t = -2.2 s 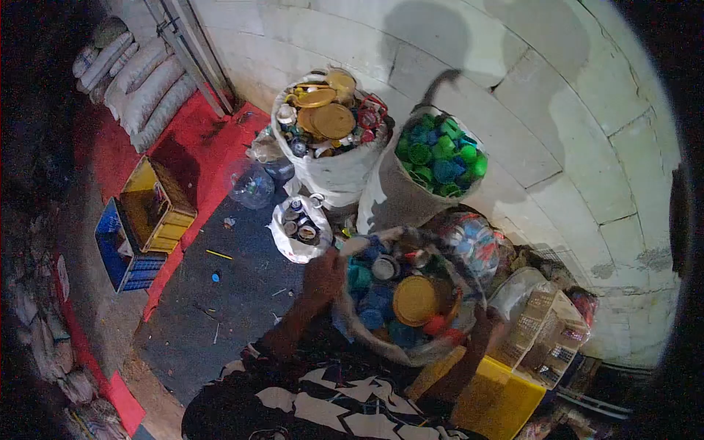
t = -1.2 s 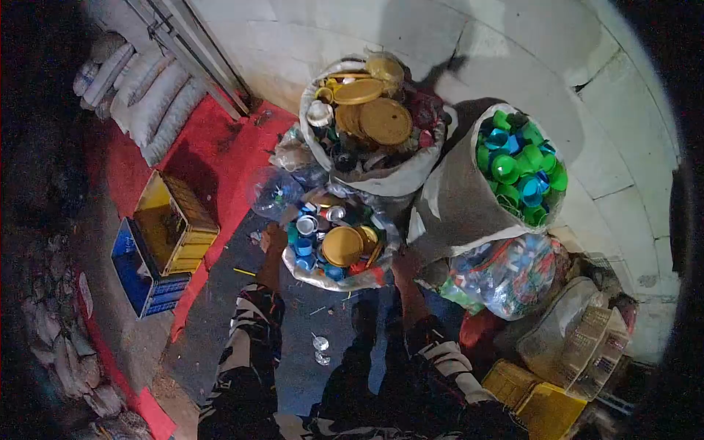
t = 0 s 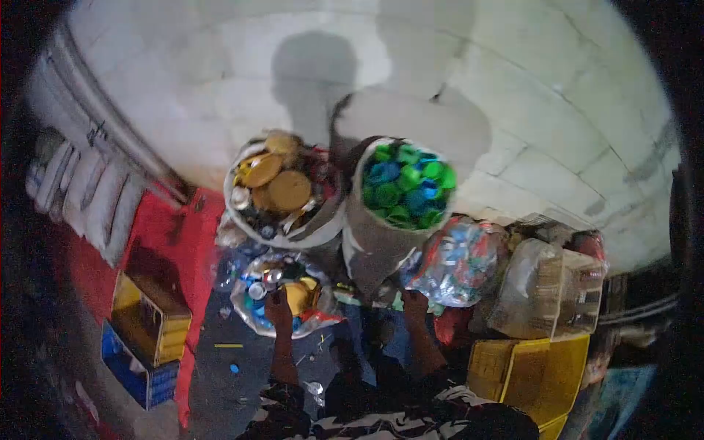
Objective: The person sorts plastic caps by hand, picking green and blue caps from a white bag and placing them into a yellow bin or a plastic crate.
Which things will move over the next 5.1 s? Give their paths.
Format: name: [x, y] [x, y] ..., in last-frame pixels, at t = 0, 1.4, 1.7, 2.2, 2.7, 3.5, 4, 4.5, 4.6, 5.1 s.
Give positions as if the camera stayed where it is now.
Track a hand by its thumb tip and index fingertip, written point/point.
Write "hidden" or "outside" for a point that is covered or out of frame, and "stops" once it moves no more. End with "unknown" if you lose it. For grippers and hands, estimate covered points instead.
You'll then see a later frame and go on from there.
small bag of mixed lids and caps: [284, 295] [284, 295] [284, 295] [284, 295] [284, 295] [284, 295] [284, 295] [284, 295] [284, 295] [294, 306]
white sack of green and blue caps: [396, 200] [394, 205] [404, 203] [521, 181] [569, 218] [561, 242] [560, 241] [545, 250] stops
left hand: [283, 290]/[279, 292] [349, 178]/[343, 174] [350, 176]/[348, 170] [502, 105]/[496, 112] [576, 166]/[569, 170] [588, 200]/[575, 208] [547, 191]/[537, 201] [276, 280]/[273, 287] [250, 295]/[240, 294] [244, 295]/[230, 293]
right hand: [402, 290]/[404, 294] [452, 211]/[452, 211] [481, 203]/[479, 211] [609, 199]/[603, 206] [630, 234]/[626, 239] [617, 255]/[610, 261] [621, 276]/[622, 274] [566, 248]/[569, 243] [472, 254]/[470, 252] [323, 317]/[327, 310]

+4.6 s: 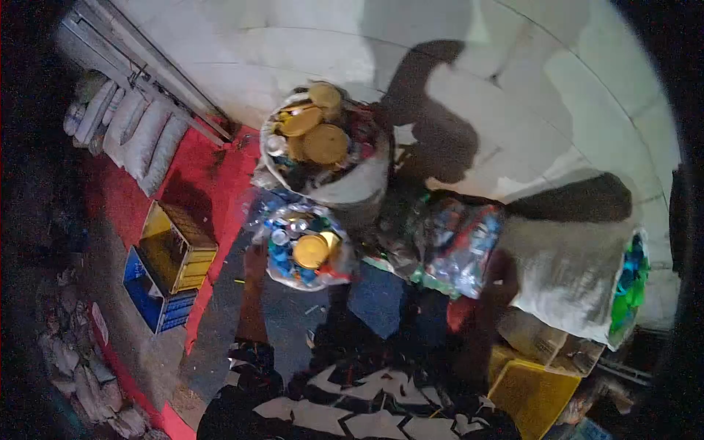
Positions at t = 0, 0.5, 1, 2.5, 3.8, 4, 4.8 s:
small bag of mixed lids and caps: [305, 247] [306, 249] [311, 248] [400, 218] [397, 210] stops
left hand: [268, 243]/[258, 241] [266, 239]/[254, 235] [259, 231]/[255, 233] [386, 257]/[381, 260] outside outside outside
right hand: [493, 259]/[492, 255] [339, 274]/[344, 268] [360, 266]/[367, 266] [437, 195]/[441, 197] [440, 360]/[442, 359] [451, 365]/[452, 365] [465, 362]/[464, 358]

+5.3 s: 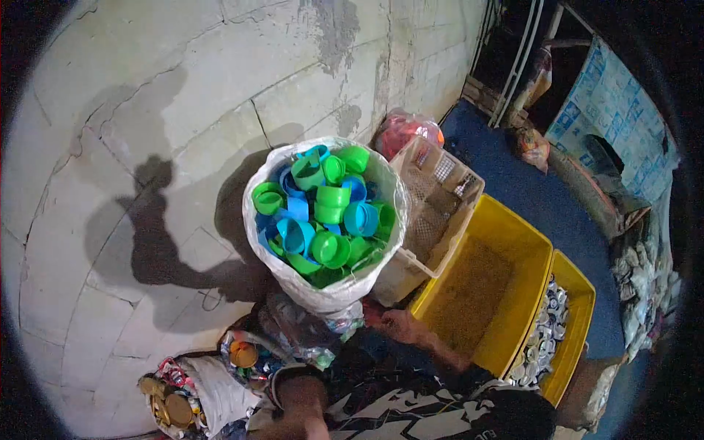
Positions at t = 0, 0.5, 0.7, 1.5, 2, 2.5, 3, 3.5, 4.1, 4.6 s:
left hand: [300, 425]/[292, 421] [295, 233]/[284, 225] [282, 160]/[274, 155] [306, 151]/[303, 164] [275, 169]/[258, 171] [257, 186]/[259, 188] [277, 156]/[280, 153] [289, 151]/[288, 157] [274, 158]/[267, 167] [278, 165]/[273, 179]
right hand: [377, 328]/[382, 322] [427, 231]/[430, 226] [419, 196]/[419, 190] [378, 170]/[367, 173] [392, 194]/[397, 188] [401, 203]/[388, 197] [390, 174]/[389, 170] [378, 174]/[375, 172] [394, 181]/[400, 176] [394, 247]/[399, 244]

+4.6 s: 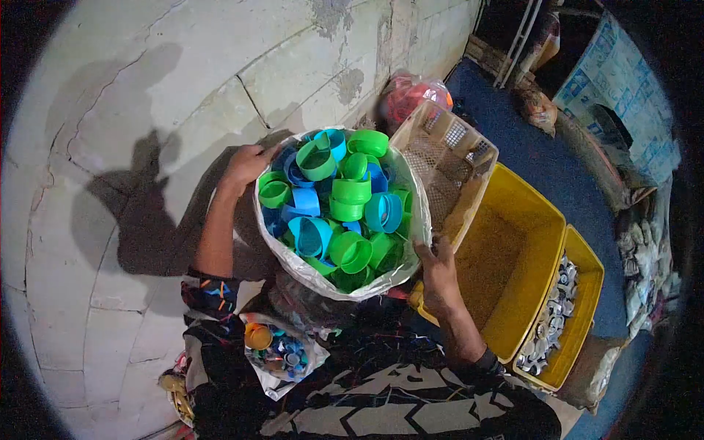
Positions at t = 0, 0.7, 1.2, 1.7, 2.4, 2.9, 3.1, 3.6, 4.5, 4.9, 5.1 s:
left hand: [275, 148]/[272, 164] [243, 160]/[253, 164] [244, 191]/[233, 203] [252, 236]/[259, 223] [269, 149]/[271, 139] [286, 136]/[282, 137] [286, 136]/[283, 143] [250, 146]/[236, 156] [233, 179]/[234, 180] [287, 169]/[277, 160] [315, 176]/[306, 159]
right hand: [415, 239]/[420, 233] [421, 214]/[404, 201] [419, 234]/[410, 229] [409, 236]/[394, 227] [406, 160]/[406, 141] [375, 145]/[365, 126] [377, 146]/[363, 132] [395, 155]/[407, 148] [401, 155]/[401, 147] [393, 138]/[389, 126] [369, 140]/[368, 126]

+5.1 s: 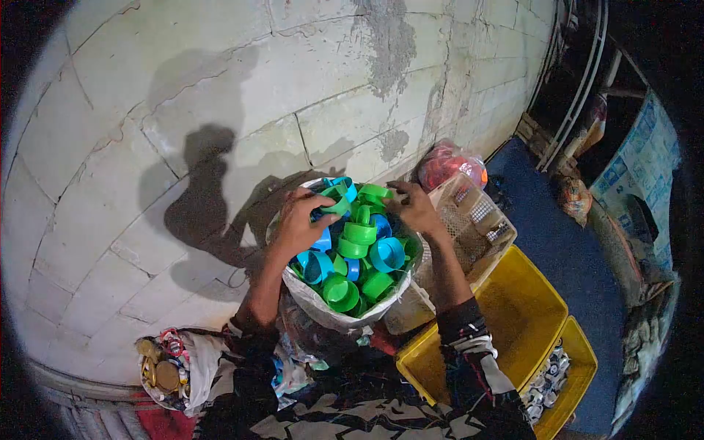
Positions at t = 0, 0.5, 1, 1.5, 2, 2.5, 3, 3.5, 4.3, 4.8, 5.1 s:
dark green plastic cap: [334, 200] [318, 207] [315, 209] [366, 243] [435, 348] [458, 345] [455, 322] stops
bright green plastic cap: [375, 195] [378, 200] [379, 194] [430, 223] [449, 371] [460, 360] [473, 344] stops
light blue plastic cap: [315, 265] [315, 265] [315, 265] [315, 265] [315, 265] [315, 265] [315, 265] [315, 265] [314, 264] [311, 262] [293, 233]
light blue plastic cap: [386, 254] [386, 254] [386, 254] [386, 254] [386, 254] [386, 254] [386, 254] [386, 254] [388, 251] [397, 253] [403, 246]
left hand: [332, 216]/[328, 201] [311, 215]/[309, 211] [307, 224]/[304, 220] [359, 274]/[361, 266] [432, 360]/[434, 357] [460, 357]/[463, 353] [458, 365]/[455, 360] [413, 359]/[408, 354] [320, 272]/[308, 267] [304, 254]/[300, 255] [278, 233]/[285, 236]
right hand: [386, 199]/[390, 187] [386, 204]/[388, 202] [396, 213]/[389, 206] [433, 261]/[429, 244] [448, 381]/[450, 377] [465, 374]/[467, 368] [458, 383]/[462, 375] [444, 340]/[446, 331] [402, 277]/[401, 263] [407, 276]/[407, 263] [410, 270]/[414, 264]

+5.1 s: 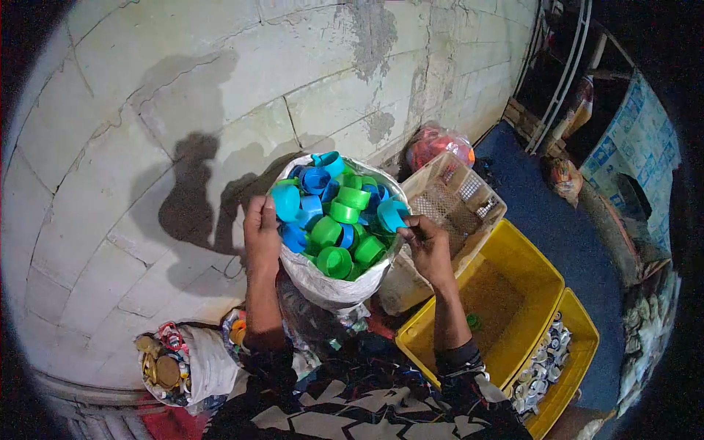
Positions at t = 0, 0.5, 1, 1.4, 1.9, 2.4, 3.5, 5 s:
light blue plastic cap: [285, 201] [282, 184] [351, 197] [443, 270] [443, 228] [470, 239] stops
light blue plastic cap: [393, 214] [409, 218] [436, 232] [455, 283] [445, 247] [436, 267] stops
bright green plastic cap: [344, 212] [344, 212] [344, 212] [344, 212] [344, 212] [344, 212] [344, 212] [467, 289]
bright green plastic cap: [353, 198] [353, 198] [353, 198] [353, 198] [353, 198] [353, 198] [353, 198] [478, 307]
left hand: [270, 200]/[277, 204] [267, 179]/[277, 184] [343, 218]/[339, 211] [441, 290]/[447, 281] [439, 261]/[448, 238] [424, 307]/[423, 289] [321, 219]/[313, 199] [461, 303]/[461, 295]
right hand: [400, 232]/[403, 226] [418, 236]/[420, 232] [443, 262]/[443, 249] [464, 296]/[462, 293] [464, 263]/[468, 250] [447, 296]/[452, 290] [368, 205]/[371, 180] [474, 325]/[474, 320]

